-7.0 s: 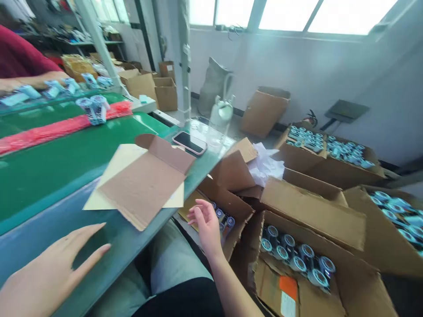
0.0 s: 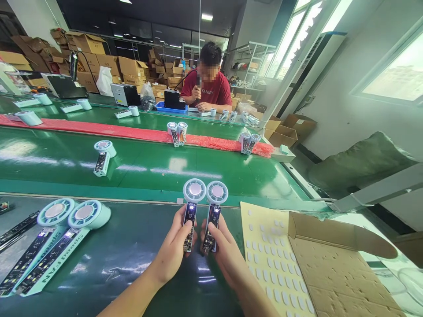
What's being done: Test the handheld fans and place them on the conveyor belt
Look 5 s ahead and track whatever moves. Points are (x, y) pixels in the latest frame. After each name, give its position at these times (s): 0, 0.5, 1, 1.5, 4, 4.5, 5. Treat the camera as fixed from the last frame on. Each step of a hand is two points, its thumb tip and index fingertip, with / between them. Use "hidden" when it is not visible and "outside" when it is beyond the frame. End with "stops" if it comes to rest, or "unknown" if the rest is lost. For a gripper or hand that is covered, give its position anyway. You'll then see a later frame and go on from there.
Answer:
light blue handheld fan: (192, 211) (198, 217) (202, 221) (202, 220) hidden hidden outside
light blue handheld fan: hidden (217, 235) (218, 242) (217, 240) hidden hidden outside
left hand: (190, 219)/(191, 208) (206, 235)/(197, 214) (210, 245)/(200, 217) (210, 245)/(200, 217) unknown

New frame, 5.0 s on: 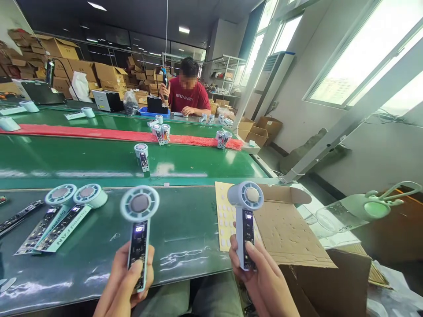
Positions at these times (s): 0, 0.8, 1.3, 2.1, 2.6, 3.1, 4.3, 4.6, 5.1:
light blue handheld fan: (139, 231) (157, 224) (161, 223) (169, 211) stops
light blue handheld fan: (247, 220) (251, 220) (255, 210) (262, 194) (241, 209) (203, 209) (189, 209) (190, 211) (280, 206)
light blue handheld fan: (142, 156) (142, 156) (142, 156) (160, 155) (164, 155) (158, 171) (156, 173) (163, 174) (163, 172)
left hand: (144, 252)/(146, 255) (154, 239)/(157, 239) (159, 235)/(158, 227) (173, 167)/(165, 163) (170, 161)/(166, 158) (157, 185)/(161, 187) (156, 189)/(159, 189) stops
right hand: (246, 240)/(236, 240) (254, 244)/(244, 238) unknown

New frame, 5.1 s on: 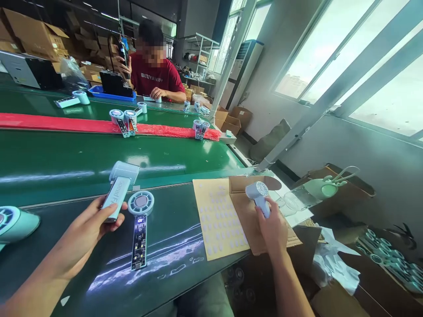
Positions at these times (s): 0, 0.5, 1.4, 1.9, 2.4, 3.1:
light blue handheld fan: (140, 225) (140, 225) (200, 268) (199, 190) (194, 196) (192, 197)
light blue handheld fan: (260, 198) (263, 206) stops
light blue handheld fan: (120, 188) (114, 189) (134, 204) (156, 214) (155, 212) (154, 208)
left hand: (121, 202)/(123, 201) (121, 217)/(110, 196) (136, 214)/(140, 205) (148, 223)/(151, 208) unknown
right hand: (259, 207)/(265, 200) (163, 226)/(166, 224) (205, 274)/(200, 263) (195, 198)/(196, 196) (190, 206)/(191, 198) (187, 210)/(191, 199)

